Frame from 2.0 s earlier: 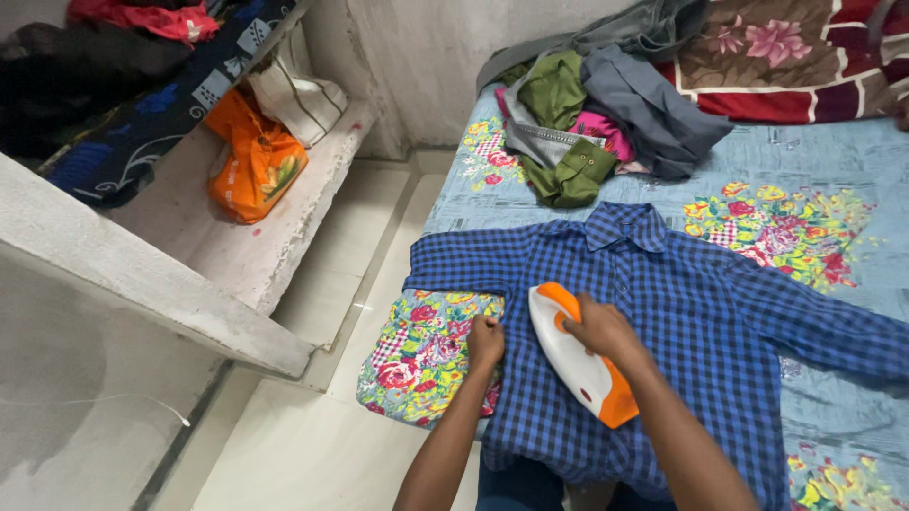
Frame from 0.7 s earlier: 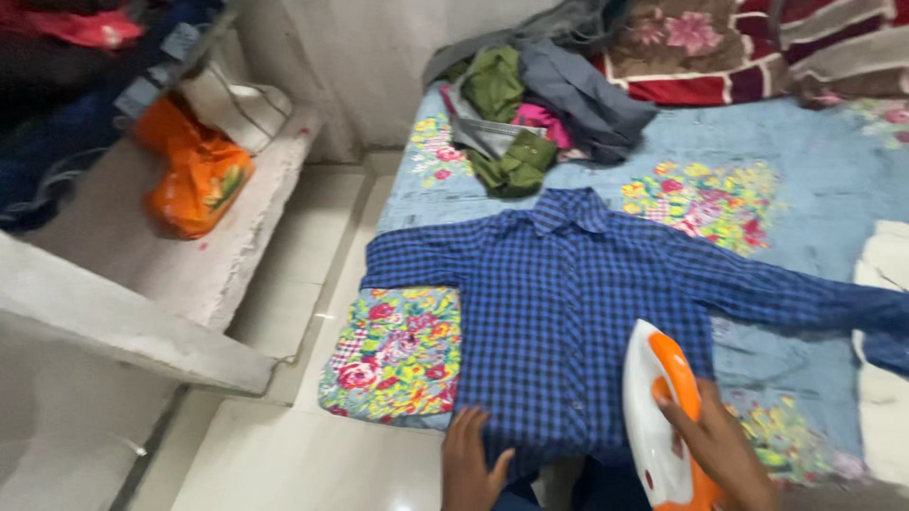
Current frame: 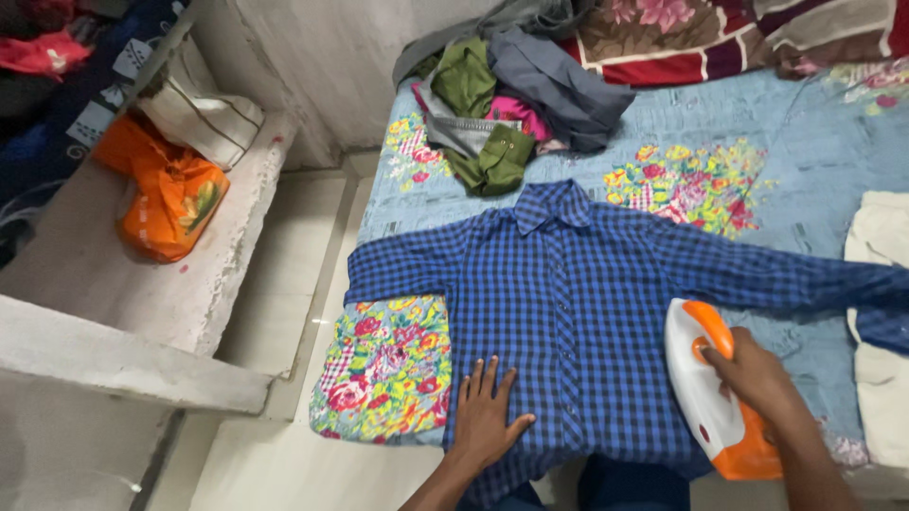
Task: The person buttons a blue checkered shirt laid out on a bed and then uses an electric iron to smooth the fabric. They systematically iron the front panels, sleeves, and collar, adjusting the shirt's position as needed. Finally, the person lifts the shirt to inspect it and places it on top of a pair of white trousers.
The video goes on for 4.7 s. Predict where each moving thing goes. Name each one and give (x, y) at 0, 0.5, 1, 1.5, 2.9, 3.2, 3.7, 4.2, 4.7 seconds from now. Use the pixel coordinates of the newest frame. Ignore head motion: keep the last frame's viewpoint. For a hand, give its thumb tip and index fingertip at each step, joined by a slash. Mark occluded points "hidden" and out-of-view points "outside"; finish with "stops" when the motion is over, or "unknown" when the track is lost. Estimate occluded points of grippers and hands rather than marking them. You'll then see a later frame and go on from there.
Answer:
white and orange electric iron: (716, 389) (632, 288) (643, 261) (655, 269) (775, 486) (727, 451) (686, 417) (564, 404) (486, 351)
left hand: (533, 416)/(509, 367) (524, 271)/(506, 234) (509, 249)/(517, 220) (527, 249)/(512, 224) (675, 439)/(695, 394) (663, 486)/(651, 410) (480, 450)/(462, 405) (454, 445)/(425, 438) (393, 421)/(380, 421)
right hand: (699, 348)/(717, 345) (628, 250)/(650, 253) (639, 229)/(663, 229) (658, 230)/(688, 230) (787, 464)/(805, 454) (724, 426)/(744, 413) (679, 379)/(700, 373) (554, 377)/(566, 367) (466, 313)/(489, 309)

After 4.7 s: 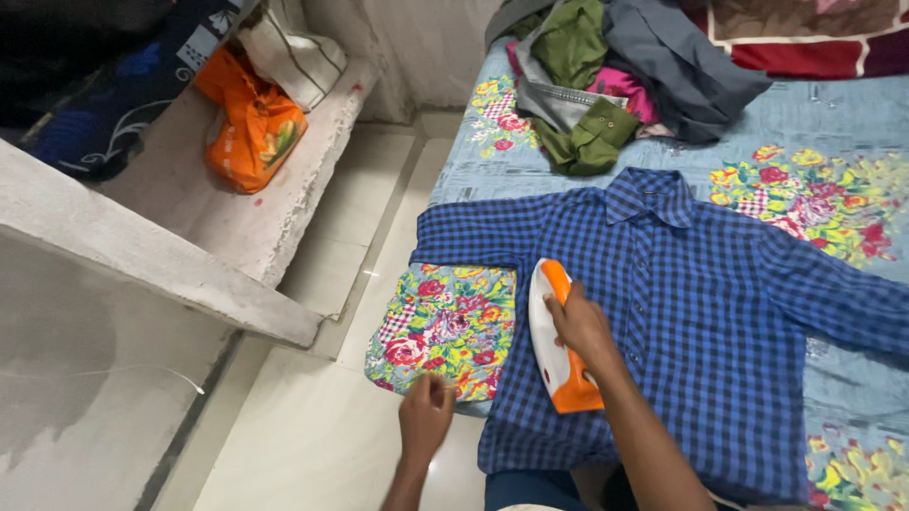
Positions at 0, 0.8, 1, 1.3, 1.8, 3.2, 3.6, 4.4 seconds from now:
white and orange electric iron: (560, 338) (563, 347) (551, 391) (586, 466) (736, 433) (737, 295) (734, 276) (595, 238)
left hand: (452, 388)/(439, 385) (432, 259)/(432, 251) (452, 285)/(443, 263) (524, 359)/(510, 325) (664, 393)/(652, 339) (658, 392)/(647, 343) (658, 390)/(646, 342) (569, 303)/(554, 267)
right hand: (547, 295)/(568, 296) (545, 308)/(563, 308) (527, 354)/(546, 344) (593, 453)/(588, 419) (735, 387)/(745, 390) (740, 256)/(744, 259) (732, 232)/(739, 238) (595, 196)/(610, 203)

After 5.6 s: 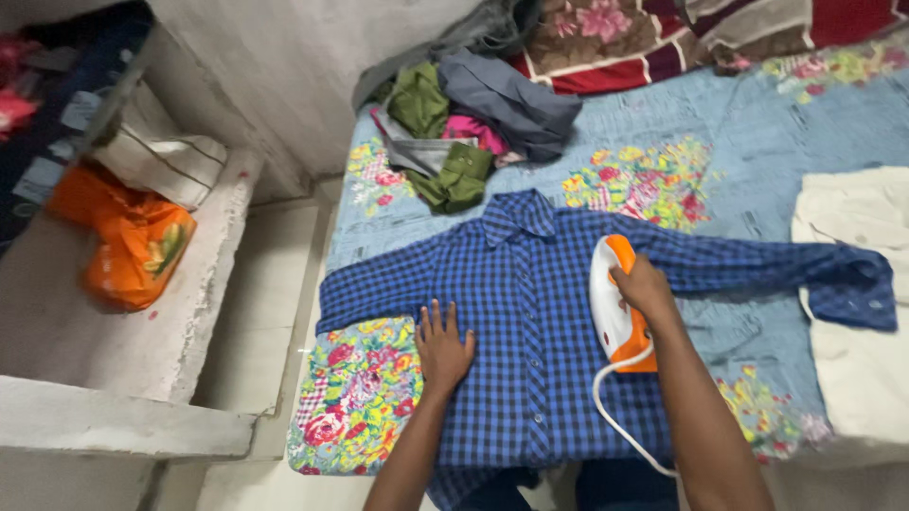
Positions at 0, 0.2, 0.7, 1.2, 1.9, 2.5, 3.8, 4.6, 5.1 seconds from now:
white and orange electric iron: (621, 304) (632, 334) (726, 402) (755, 444) outside (750, 509) (725, 508) (745, 314) (721, 295)
blue checkered shirt: (531, 332) (531, 332) (531, 332) (531, 332) (526, 308) (543, 296) (538, 296) (529, 329) (529, 329)
left hand: (470, 332)/(448, 303) (479, 330)/(460, 298) (605, 350)/(596, 315) (614, 350)/(606, 318) (821, 322)/(846, 315) outside outside (666, 219)/(669, 201) (581, 286)/(576, 253)
right hand: (611, 269)/(632, 271) (617, 298)/(636, 295) (716, 377)/(726, 356) (762, 425)/(764, 410) outside outside/(782, 503) (748, 505)/(755, 488) (742, 284)/(738, 275) (722, 258)/(744, 261)

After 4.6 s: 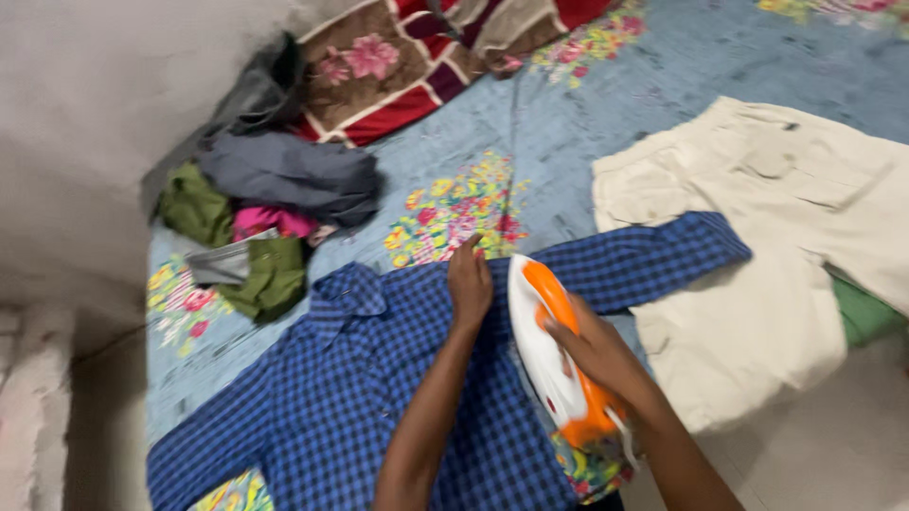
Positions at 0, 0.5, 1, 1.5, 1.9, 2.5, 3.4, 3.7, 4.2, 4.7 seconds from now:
white and orange electric iron: (561, 349) (560, 304) (531, 295) (435, 379) (417, 400) (491, 332) (421, 327) (429, 319) (334, 411) (356, 399)
left hand: (483, 255)/(479, 236) (435, 346)/(419, 313) (453, 377)/(446, 357) (434, 450)/(430, 421) (426, 451)/(425, 428) (331, 439)/(293, 417) (270, 413)/(243, 385) (160, 499)/(122, 486) (222, 485)/(187, 469) (220, 487)/(185, 471)
right hand: (546, 323)/(547, 306) (547, 271)/(568, 264) (550, 259)/(544, 259) (449, 340)/(443, 334) (409, 375)/(408, 353) (469, 304)/(488, 293) (395, 295)/(413, 278) (399, 295)/(414, 279) (297, 383)/(320, 365) (317, 374)/(338, 357)

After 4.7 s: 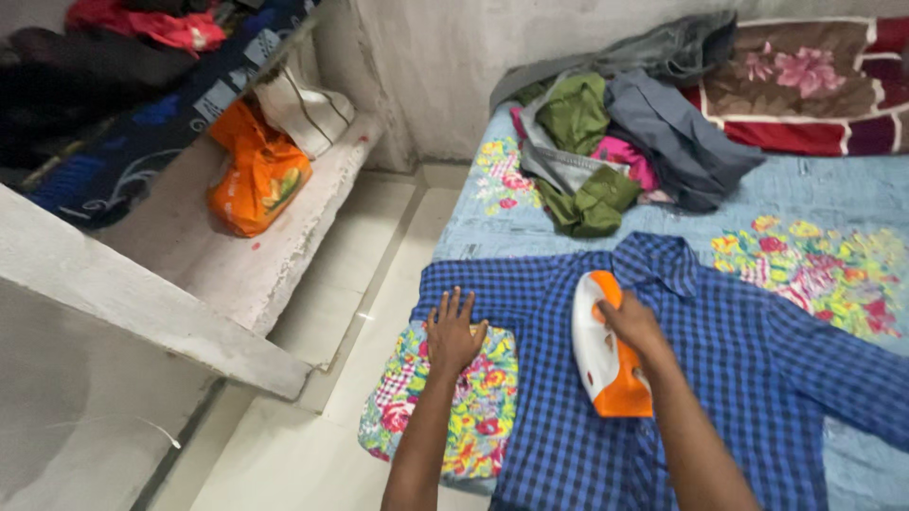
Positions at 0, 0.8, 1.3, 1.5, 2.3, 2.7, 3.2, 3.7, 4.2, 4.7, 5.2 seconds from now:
white and orange electric iron: (609, 345) (663, 468) (728, 478) outside (731, 470) (708, 442) (752, 345) (748, 347) (720, 343) (719, 329) (601, 335)
left hand: (486, 323)/(471, 292) (481, 318)/(466, 288) (598, 436)/(589, 388) (560, 469)/(551, 420) (549, 474)/(531, 440) (602, 419)/(587, 370) (607, 387)/(590, 346) (606, 389)/(589, 347) (604, 388)/(588, 347) (600, 387)/(583, 346) (503, 344)/(497, 319)
right hand: (597, 301)/(614, 302) (651, 425)/(657, 417) (729, 432)/(751, 438) (778, 470)/(810, 476) (733, 443)/(750, 403) (724, 449)/(744, 393) (764, 343)/(795, 301) (765, 345)/(795, 302) (734, 338)/(751, 292) (725, 328)/(762, 287) (614, 326)/(616, 284)

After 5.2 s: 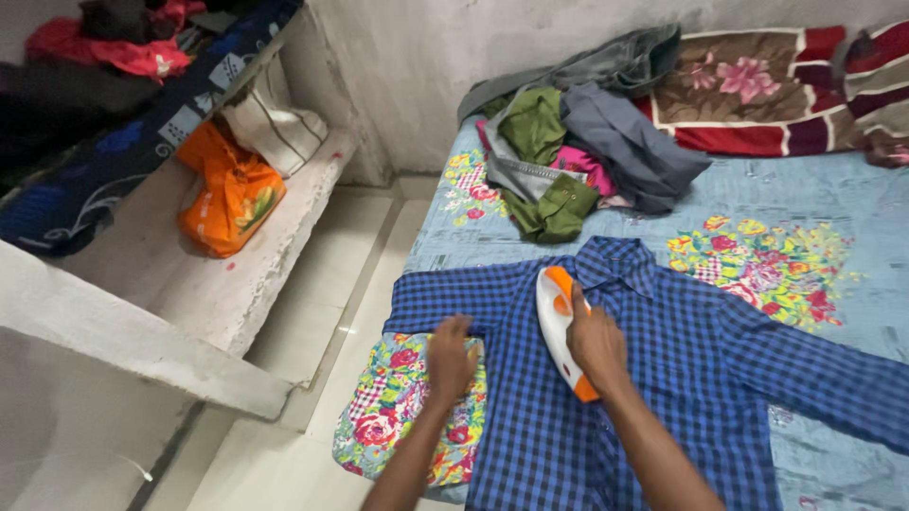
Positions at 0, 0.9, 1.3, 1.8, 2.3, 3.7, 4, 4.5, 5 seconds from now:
white and orange electric iron: (567, 332) (532, 330) (547, 359) (549, 368) (552, 369) (553, 364) (548, 389) (542, 397) outside
left hand: (474, 346)/(468, 322) (424, 328)/(413, 322) (489, 381)/(475, 377) (489, 414)/(478, 414) (499, 477)/(490, 461) (459, 485)/(453, 492) (480, 486)/(482, 493) (467, 484)/(450, 475) (471, 418)/(465, 422)
right hand: (579, 323)/(578, 283) (544, 327)/(533, 281) (558, 355)/(556, 307) (561, 368)/(551, 317) (565, 367)/(553, 316) (565, 363)/(555, 313) (559, 384)/(537, 333) (546, 392)/(546, 337) outside/(544, 444)

